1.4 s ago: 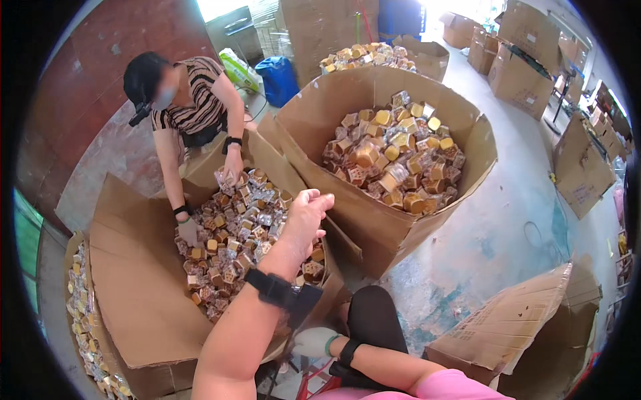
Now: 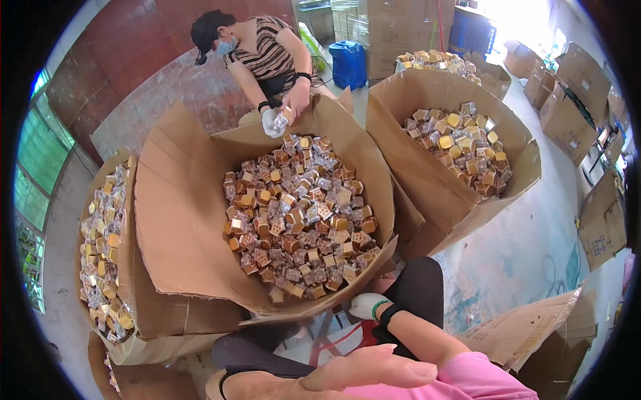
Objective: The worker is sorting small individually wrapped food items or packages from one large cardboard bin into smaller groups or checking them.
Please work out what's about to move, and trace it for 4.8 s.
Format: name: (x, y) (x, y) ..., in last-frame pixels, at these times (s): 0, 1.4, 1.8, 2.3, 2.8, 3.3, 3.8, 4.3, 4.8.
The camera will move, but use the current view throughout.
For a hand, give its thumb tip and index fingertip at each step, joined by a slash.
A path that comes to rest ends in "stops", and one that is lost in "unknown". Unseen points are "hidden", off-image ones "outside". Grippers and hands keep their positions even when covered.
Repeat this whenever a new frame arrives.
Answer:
handful of gingerbread house ornaments: hidden hidden hidden (290, 303) (296, 301) (292, 297) (281, 262) (278, 271) (272, 289)
left hand: outside (266, 242)/(267, 235) (279, 278)/(277, 279) (294, 292)/(294, 299) (292, 293)/(294, 295) (288, 290)/(283, 296) (274, 259)/(277, 262) (275, 269)/(276, 262) (268, 281)/(267, 276)
right hand: (352, 311)/(355, 310) (356, 258)/(355, 267) (343, 234)/(341, 241) (343, 234)/(340, 237) (338, 238)/(336, 241) (332, 236)/(332, 243) (340, 244)/(340, 251) (305, 281)/(309, 285) (291, 304)/(301, 312)

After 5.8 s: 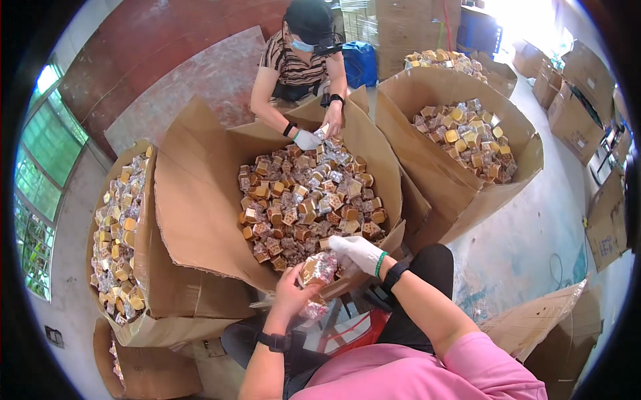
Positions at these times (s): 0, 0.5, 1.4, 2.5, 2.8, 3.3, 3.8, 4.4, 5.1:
handful of gingerbread house ornaments: (316, 282) (310, 294) (415, 159) hidden hidden hidden hidden hidden hidden
handful of gingerbread house ornaments: hidden hidden hidden (297, 274) (297, 274) (301, 273) (301, 268) (287, 237) (293, 251)
left hand: (316, 285)/(305, 264) (306, 282)/(312, 276) (395, 141)/(411, 152) (284, 285)/(283, 290) (291, 295)/(291, 299) (294, 287)/(296, 294) (306, 274)/(297, 282) (281, 247)/(283, 248) (286, 260)/(283, 239)
right hand: (330, 244)/(331, 253) (323, 260)/(334, 274) (364, 254)/(360, 254) (356, 211)/(352, 215) (347, 205)/(346, 216) (348, 211)/(345, 218) (346, 210)/(341, 217) (349, 215)/(346, 220) (319, 244)/(316, 268)

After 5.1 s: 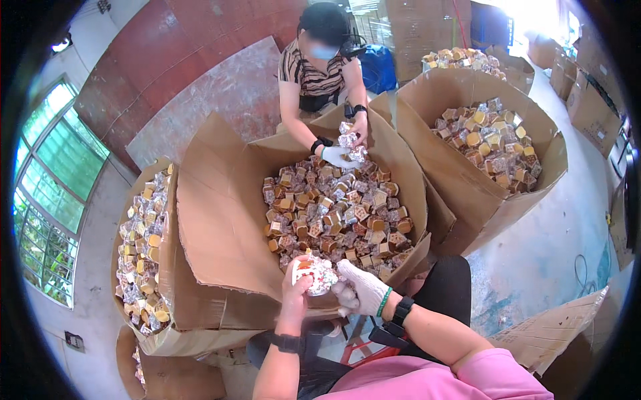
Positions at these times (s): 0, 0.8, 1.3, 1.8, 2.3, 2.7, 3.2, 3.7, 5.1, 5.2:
handful of gingerbread house ornaments: (314, 275) (316, 284) (304, 286) (312, 294) (321, 299) (319, 296) (305, 292) (320, 293) hidden hidden
left hand: (310, 278)/(307, 257) (304, 270)/(310, 262) (277, 278)/(297, 264) (284, 280)/(305, 271) (294, 279)/(318, 274) (295, 277)/(318, 272) (274, 282)/(288, 270) (295, 274)/(307, 270) (316, 241)/(315, 247) (319, 257)/(316, 262)
right hand: (343, 263)/(340, 286) (335, 264)/(328, 273) (358, 269)/(350, 272) (354, 268)/(353, 271) (339, 282)/(337, 279) (341, 277)/(340, 279) (319, 291)/(326, 289) (323, 308)/(327, 305) (384, 237)/(382, 236) (377, 254)/(378, 248)

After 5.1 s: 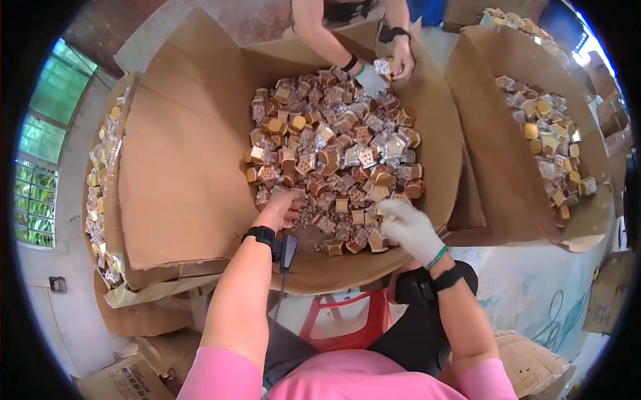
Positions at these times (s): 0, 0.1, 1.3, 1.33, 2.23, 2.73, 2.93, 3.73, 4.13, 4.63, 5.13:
handful of gingerbread house ornaments: (342, 210) (342, 210) (342, 210) (342, 210) (342, 208) (340, 207) (336, 210) (301, 276) (295, 307) (292, 324) (309, 304)
left hand: (301, 189)/(299, 193) (302, 204)/(298, 207) (326, 234)/(330, 242) (326, 234)/(331, 242) (348, 215)/(339, 218) (346, 209)/(331, 210) (335, 204)/(334, 208) (293, 249)/(313, 245) (294, 269)/(295, 238) (292, 265)/(311, 264) (297, 267)/(317, 264)
right hand: (391, 223)/(388, 217) (375, 237)/(377, 226) (375, 216)/(378, 207) (374, 217)/(377, 207) (372, 219)/(374, 209) (374, 214)/(376, 208) (375, 211)/(378, 207) (329, 251)/(332, 232) (337, 257)/(339, 271) (326, 280)/(336, 294) (357, 249)/(350, 267)

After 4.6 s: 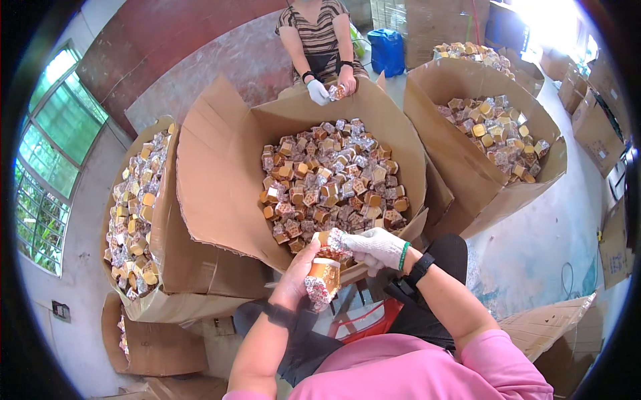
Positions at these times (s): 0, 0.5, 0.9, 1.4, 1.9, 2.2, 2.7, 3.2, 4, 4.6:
handful of gingerbread house ornaments: (327, 266) (336, 256) (314, 251) (321, 253) (320, 259) (323, 250) (495, 108) hidden hidden hidden
left hand: (318, 242)/(332, 243) (322, 245)/(336, 241) (296, 243)/(308, 240) (305, 242)/(321, 239) (313, 249)/(330, 245) (308, 239)/(322, 236) (421, 107)/(419, 120) (321, 218)/(322, 222) (355, 257)/(345, 249) (338, 264)/(338, 256)
right hand: (346, 239)/(354, 255) (363, 219)/(360, 233) (337, 257)/(342, 262) (326, 275)/(339, 274) (335, 267)/(336, 273) (365, 254)/(361, 250) (377, 249)/(376, 246) (393, 196)/(394, 197) (380, 198)/(382, 191) (377, 202)/(377, 195)

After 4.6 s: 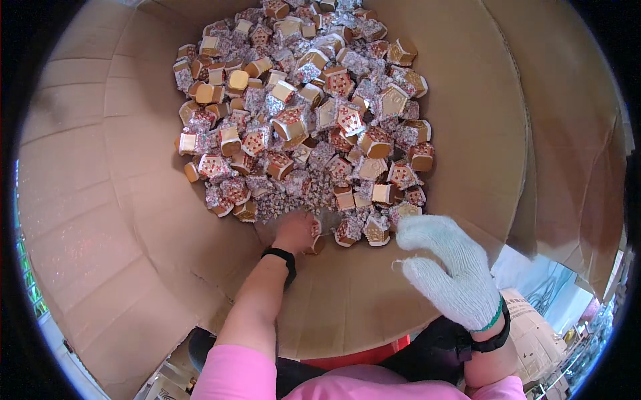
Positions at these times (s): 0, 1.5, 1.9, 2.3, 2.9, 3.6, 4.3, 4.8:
handful of gingerbread house ornaments: (314, 236) (321, 256) (285, 259) (287, 380) outside outside outside outside
left hand: (311, 235)/(310, 218) (335, 244)/(335, 249) (246, 216)/(277, 200) (233, 324)/(267, 292) (250, 361)/(277, 347) (224, 350)/(250, 340) (216, 337)/(249, 335) (233, 320)/(257, 311)
right hand: (405, 268)/(410, 241) (403, 249)/(402, 242) (401, 246)/(399, 236) (319, 351)/(328, 289) (316, 360)/(309, 343) (298, 390)/(320, 362) (309, 391)/(310, 378) (292, 398)/(308, 376)

